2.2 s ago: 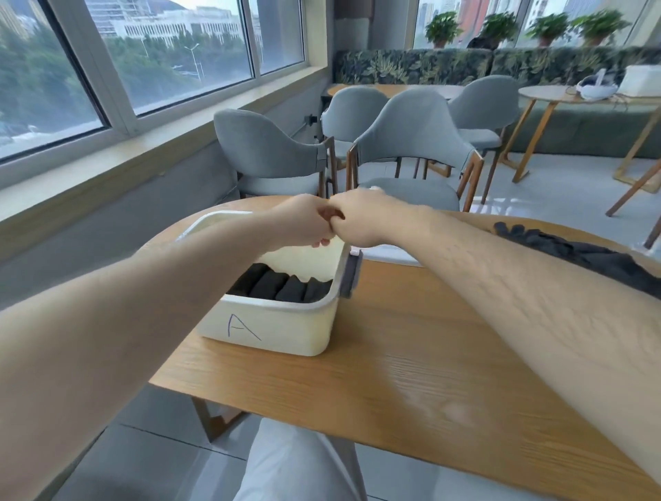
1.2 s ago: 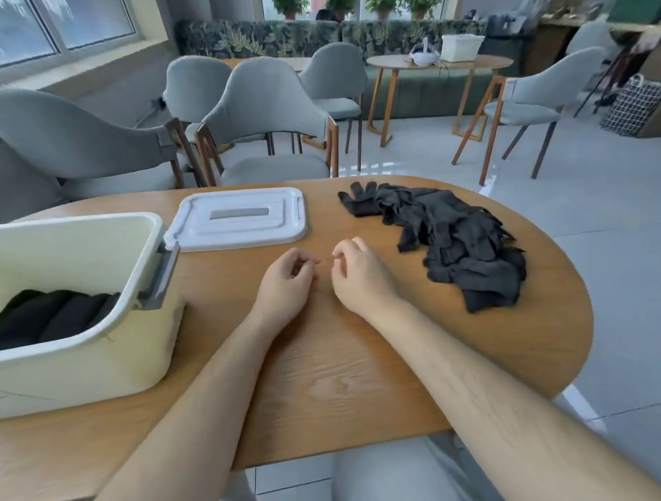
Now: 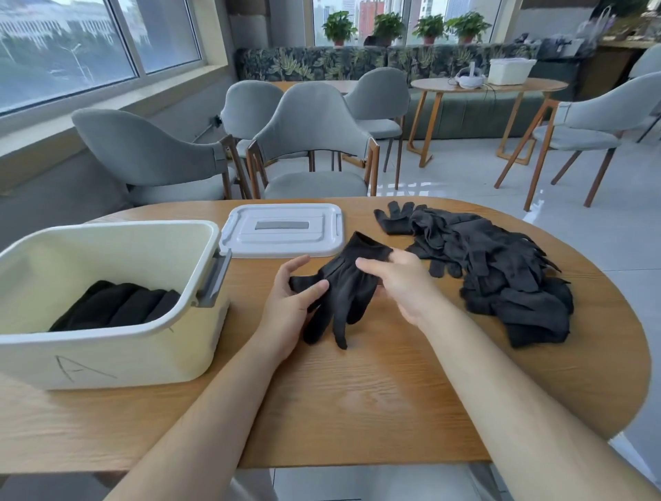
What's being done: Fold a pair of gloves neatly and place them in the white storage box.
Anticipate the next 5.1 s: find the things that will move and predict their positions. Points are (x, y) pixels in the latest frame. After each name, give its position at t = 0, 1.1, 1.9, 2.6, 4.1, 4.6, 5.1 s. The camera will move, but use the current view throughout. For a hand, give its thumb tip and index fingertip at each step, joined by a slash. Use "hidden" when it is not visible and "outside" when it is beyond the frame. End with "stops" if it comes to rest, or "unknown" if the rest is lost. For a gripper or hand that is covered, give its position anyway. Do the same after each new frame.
black knit glove: (342, 285) (340, 313) (329, 311) stops
black knit glove: (439, 258) (439, 258) (434, 254) (411, 241) (321, 309) (320, 310) (313, 307)
left hand: (327, 285)/(310, 256) (333, 299)/(345, 292) (418, 255)/(406, 246) (378, 215)/(385, 216) (315, 352)/(303, 335) (316, 353)/(318, 345) (316, 354)/(317, 345)
right hand: (358, 260)/(357, 256) (339, 338)/(324, 316) (443, 277)/(439, 275) (445, 243)/(446, 224) (319, 320)/(324, 304) (324, 301)/(332, 293) (317, 273)/(324, 259)

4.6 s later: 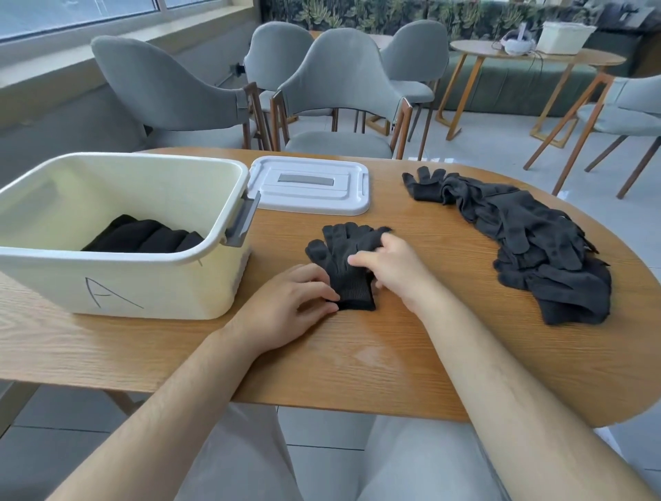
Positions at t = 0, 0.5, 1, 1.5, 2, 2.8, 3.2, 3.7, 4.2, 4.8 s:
black knit glove: (343, 272) (343, 273) (350, 271) (354, 270) (356, 271) (357, 274) (357, 270) (355, 269) (344, 268) (342, 260)
left hand: (336, 307)/(338, 300) (336, 308)/(337, 300) (343, 295)/(341, 291) (351, 285)/(355, 263) (351, 284)/(356, 263) (352, 286)/(355, 266) (354, 285)/(362, 262) (353, 290)/(357, 270) (346, 316)/(345, 294) (339, 281)/(340, 267)
right hand: (348, 257)/(356, 251) (341, 230)/(350, 216) (353, 233)/(360, 214) (376, 221)/(391, 214) (348, 220)/(358, 224) (345, 225)/(356, 231) (354, 221)/(370, 211) (372, 232)/(396, 221) (365, 273)/(362, 266) (361, 280)/(358, 269)

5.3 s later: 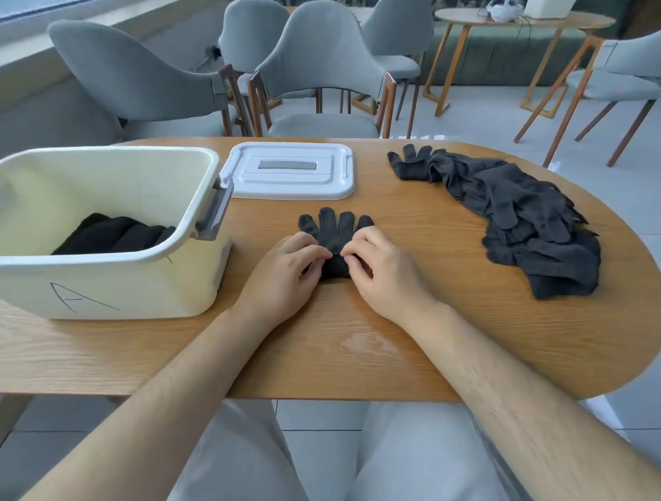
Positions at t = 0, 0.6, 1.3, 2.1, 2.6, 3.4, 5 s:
black knit glove: (335, 251) (329, 256) (329, 250) (331, 243) (345, 242) (231, 109) (35, 208)
black knit glove: (335, 248) (329, 254) (329, 247) (331, 242) (345, 241) (231, 107) (35, 208)
left hand: (321, 261)/(328, 256) (325, 253)/(324, 239) (317, 272)/(315, 250) (325, 222)/(318, 224) (333, 257)/(334, 234) (194, 128)/(203, 103) (18, 235)/(37, 248)
right hand: (350, 257)/(345, 255) (343, 247)/(344, 242) (346, 261)/(341, 244) (349, 218)/(352, 229) (354, 232)/(357, 233) (249, 115)/(254, 78) (45, 222)/(42, 202)

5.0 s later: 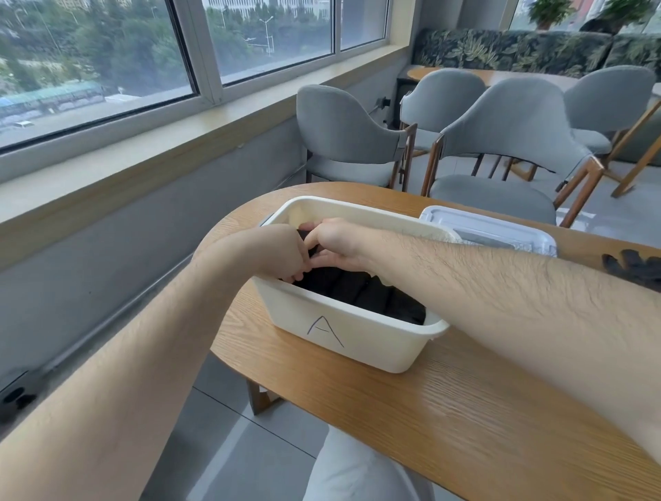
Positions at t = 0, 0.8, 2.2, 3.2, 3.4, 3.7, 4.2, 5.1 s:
black knit glove: (308, 244) (308, 259) hidden hidden (305, 262) stops
black knit glove: (308, 244) (308, 259) hidden hidden (305, 262) stops
black knit glove: (634, 270) (634, 270) (634, 270) (591, 307) (570, 326) (537, 331) (537, 340) (508, 333)
left hand: (301, 266)/(304, 276) (283, 269)/(278, 279) (649, 346)/(633, 362) (593, 312)/(598, 311) (586, 337)/(584, 312) (535, 342)/(539, 318) (564, 361)/(563, 343) (630, 350)/(629, 347)
right hand: (305, 253)/(298, 233) (303, 260)/(306, 255) outside/(647, 363) (615, 339)/(621, 312) (570, 364)/(584, 361) (564, 390)/(576, 389) (601, 382)/(584, 375) outside

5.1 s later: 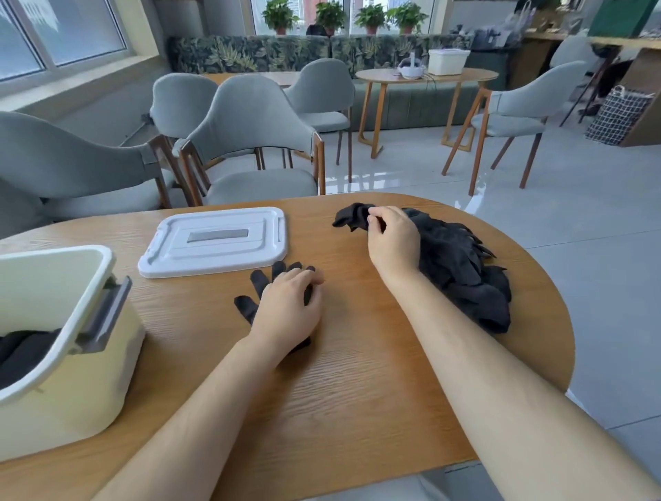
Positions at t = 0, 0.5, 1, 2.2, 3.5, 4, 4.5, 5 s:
black knit glove: (356, 217) (354, 261) (362, 262) stops
black knit glove: (395, 223) (395, 223) (365, 226) (253, 295) (260, 312) (266, 312) (274, 318) (277, 319)
left hand: (317, 285)/(321, 282) (297, 313)/(302, 305) (294, 320)/(299, 312) (255, 356)/(247, 345) (252, 364)/(248, 360) (254, 368)/(245, 362) (275, 335)/(264, 321) (275, 338)/(263, 324)
right hand: (378, 215)/(372, 208) (361, 269)/(349, 244) (386, 211)/(376, 223) (270, 316)/(265, 300) (269, 312)/(264, 295) (293, 294)/(294, 278) (267, 285)/(287, 281) (289, 282)/(295, 283)

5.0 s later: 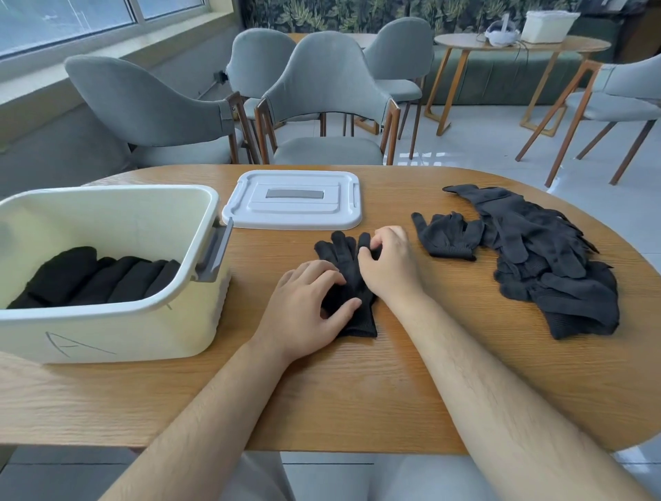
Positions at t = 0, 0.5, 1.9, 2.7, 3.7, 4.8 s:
black knit glove: (350, 282) (351, 285) (355, 281) (350, 279) (358, 279) (339, 268)
left hand: (355, 299)/(342, 284) (357, 305)/(343, 286) (356, 305)/(341, 290) (372, 334)/(367, 314) (358, 299)/(351, 268) (336, 305)/(332, 293)
right hand: (367, 247)/(372, 250) (346, 236)/(351, 240) (372, 220)/(388, 219) (343, 238)/(349, 237) (387, 236)/(399, 229) (353, 306)/(350, 284)

